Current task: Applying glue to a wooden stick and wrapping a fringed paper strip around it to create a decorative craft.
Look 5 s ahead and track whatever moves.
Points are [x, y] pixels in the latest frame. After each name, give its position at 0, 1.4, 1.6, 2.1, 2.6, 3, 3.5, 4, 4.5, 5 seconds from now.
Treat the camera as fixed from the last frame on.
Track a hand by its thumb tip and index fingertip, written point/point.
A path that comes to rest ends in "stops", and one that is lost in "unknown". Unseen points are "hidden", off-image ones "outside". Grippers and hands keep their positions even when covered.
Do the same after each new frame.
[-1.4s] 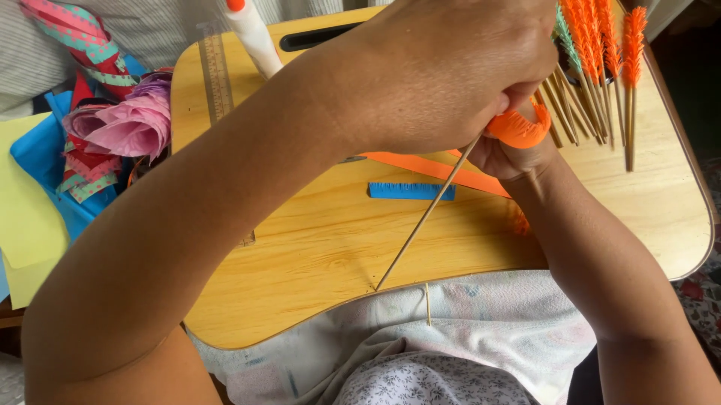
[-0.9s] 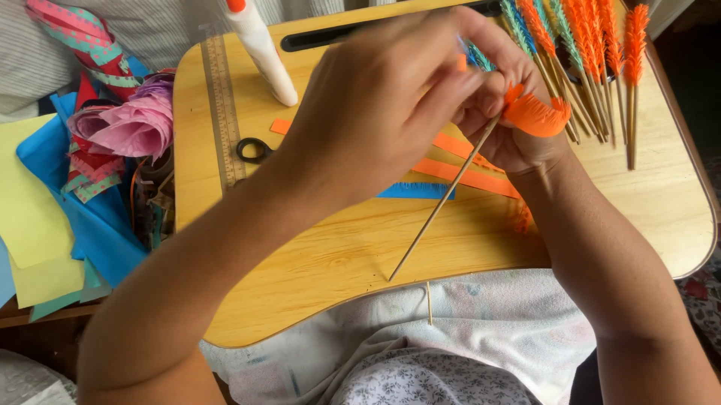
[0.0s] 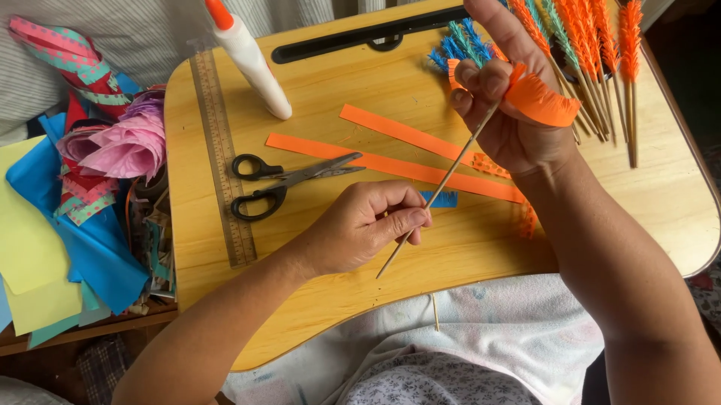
wooden stick: [444, 185] [443, 160] [442, 160] [448, 162] [450, 166] [452, 166] [450, 169] [441, 159] [436, 151] [436, 149]
orange fringed paper strip: [545, 106] [545, 102] [545, 103] [549, 101] [551, 104] [554, 109] [562, 118] [563, 118] [559, 107] [560, 105]
left hand: [425, 217]/[424, 227] [409, 198]/[407, 214] [408, 198]/[405, 212] [409, 200]/[417, 215] [410, 203]/[422, 218] [408, 202]/[419, 215] [404, 200]/[413, 207] [396, 187]/[396, 193] [388, 182]/[390, 186] [384, 178]/[383, 184]
right hand: [493, 76]/[475, 2] [498, 92]/outside [498, 88]/outside [506, 101]/outside [513, 98]/[480, 2] [515, 92]/[483, 3] [528, 111]/[480, 5] [519, 117]/[487, 3] [516, 102]/[503, 5] [515, 102]/[509, 2]

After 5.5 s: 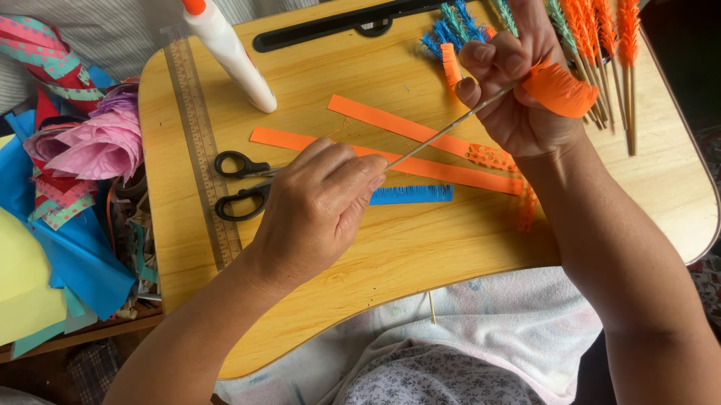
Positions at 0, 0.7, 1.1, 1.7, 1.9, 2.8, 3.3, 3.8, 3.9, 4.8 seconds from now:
wooden stick: [431, 139] [438, 132] [431, 128] [431, 141] [430, 142] [382, 223] [391, 217] [419, 168] [422, 165] [431, 145]
orange fringed paper strip: [562, 92] [563, 92] [559, 87] [556, 90] [548, 91] [453, 135] [463, 127] [531, 88] [548, 84] [563, 87]
left hand: [374, 169]/[374, 177] [379, 168]/[382, 168] [379, 166]/[381, 161] [390, 179]/[394, 184] [390, 180]/[393, 187] [383, 145]/[386, 145] [367, 135]/[369, 145] [393, 183]/[395, 189] [404, 201]/[405, 218] [395, 182]/[412, 197]
right hand: [514, 82]/outside [514, 57]/outside [492, 75]/outside [506, 73]/outside [506, 44]/outside [395, 133]/[381, 58] [403, 121]/[388, 53] [478, 88]/outside [498, 80]/outside [518, 85]/outside

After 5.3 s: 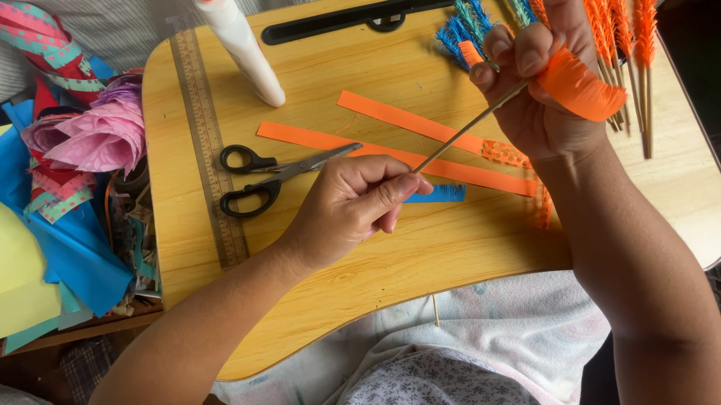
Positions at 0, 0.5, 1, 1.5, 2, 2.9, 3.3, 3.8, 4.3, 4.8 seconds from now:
wooden stick: [448, 144] [457, 150] [455, 150] [453, 146] [439, 137] [428, 122] [430, 121] [432, 121] [432, 117] [429, 114]
orange fringed paper strip: [582, 89] [589, 89] [587, 88] [581, 86] [564, 79] [561, 84] [562, 77] [570, 79] [571, 81] [564, 82]
left hand: [415, 180]/[428, 194] [419, 186]/[436, 202] [422, 186]/[434, 200] [422, 188]/[430, 193] [409, 170]/[422, 179] [400, 158]/[411, 168] [401, 159]/[409, 166] [398, 157]/[413, 164] [398, 156]/[407, 168] [396, 155]/[404, 166]
right hand: [542, 86]/outside [554, 70]/outside [548, 83]/outside [539, 84]/outside [525, 36]/outside [495, 62]/outside [494, 59]/outside [499, 56]/outside [499, 55]/outside [495, 52]/outside

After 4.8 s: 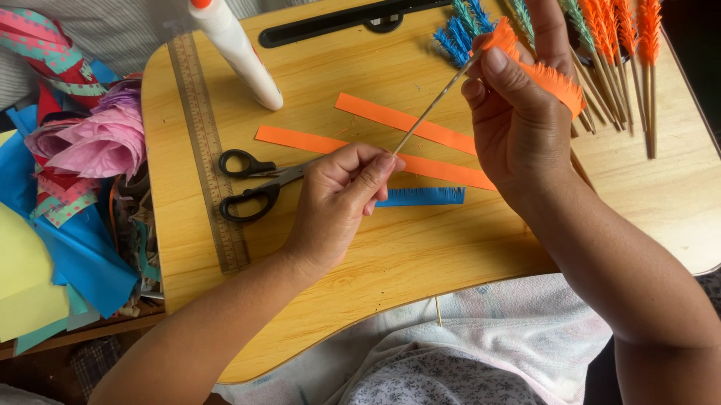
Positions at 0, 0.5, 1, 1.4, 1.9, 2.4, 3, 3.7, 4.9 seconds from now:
wooden stick: [421, 119] [442, 136] [416, 199] [396, 216] [405, 210] [406, 211] [395, 218] [415, 196] [422, 159]
orange fringed paper strip: [558, 84] [566, 69] [511, 100] [485, 114] [491, 110] [495, 109] [487, 114] [514, 101] [559, 83]
left hand: [389, 161]/[397, 171] [412, 199]/[423, 186] [372, 139]/[380, 135] [378, 134]/[383, 143] [375, 134]/[375, 146] [378, 138]/[379, 145] [381, 139]/[383, 154] [371, 132]/[378, 142] [413, 198]/[400, 221]
right hand: [487, 56]/outside [504, 51]/outside [430, 106]/[425, 40] [398, 130]/[406, 56] [408, 126]/[406, 53] [409, 125]/[411, 52] [398, 137]/[403, 56] [424, 109]/[424, 49] [475, 71]/outside

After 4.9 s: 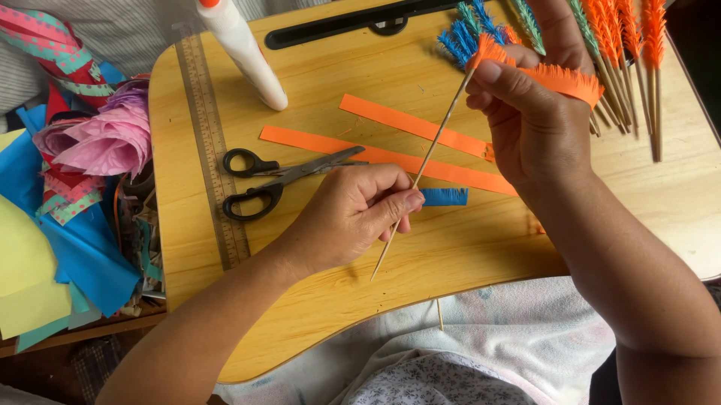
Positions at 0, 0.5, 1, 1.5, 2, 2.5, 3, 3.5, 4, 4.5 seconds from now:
orange fringed paper strip: [566, 82] [561, 91] [551, 98] [517, 85] [553, 97] [560, 92] [564, 92] [572, 91] stops
left hand: [419, 196]/[405, 219] [413, 184]/[400, 207] [423, 190]/[405, 213] [423, 192]/[405, 216] [421, 192]/[403, 214] [421, 192]/[403, 210] [418, 189]/[415, 209] [412, 185]/[423, 197] [410, 185]/[428, 200] [411, 187]/[430, 200]
right hand: [482, 70]/outside [472, 74]/outside [468, 82]/outside [519, 52]/outside [469, 74]/outside [476, 70]/outside [486, 69]/outside [500, 68]/outside [490, 66]/[511, 2] [491, 62]/[513, 2]

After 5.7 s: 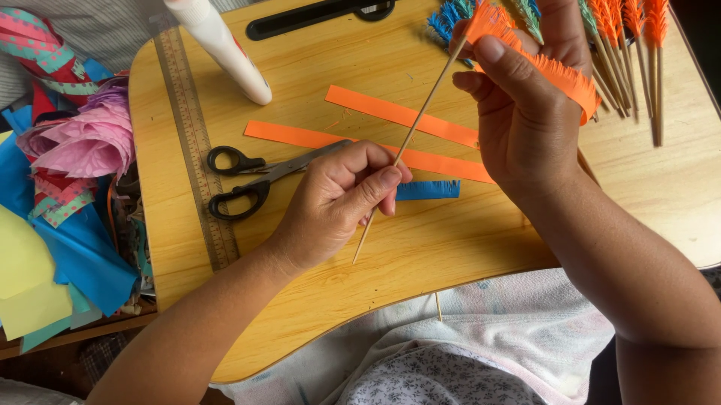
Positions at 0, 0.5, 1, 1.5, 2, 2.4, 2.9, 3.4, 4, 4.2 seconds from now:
wooden stick: [412, 132] [410, 133] [412, 140] [410, 143] [428, 141] [427, 140] [426, 133] [389, 77] [370, 84] [374, 99]
orange fringed paper strip: [564, 80] [558, 80] [557, 77] [547, 80] [556, 73] [561, 68] [556, 62] outside outside outside
left hand: [397, 172]/[403, 184] [398, 169]/[397, 186] [401, 174]/[396, 188] [404, 177]/[396, 192] [414, 196]/[419, 209] [417, 197]/[412, 208] [417, 187]/[407, 201] [398, 142]/[394, 158] [378, 152]/[378, 166] [385, 164]/[393, 168]
right hand: [478, 44]/outside [467, 48]/outside [467, 48]/outside [453, 52]/outside [467, 45]/outside [473, 39]/outside [468, 37]/outside outside outside outside

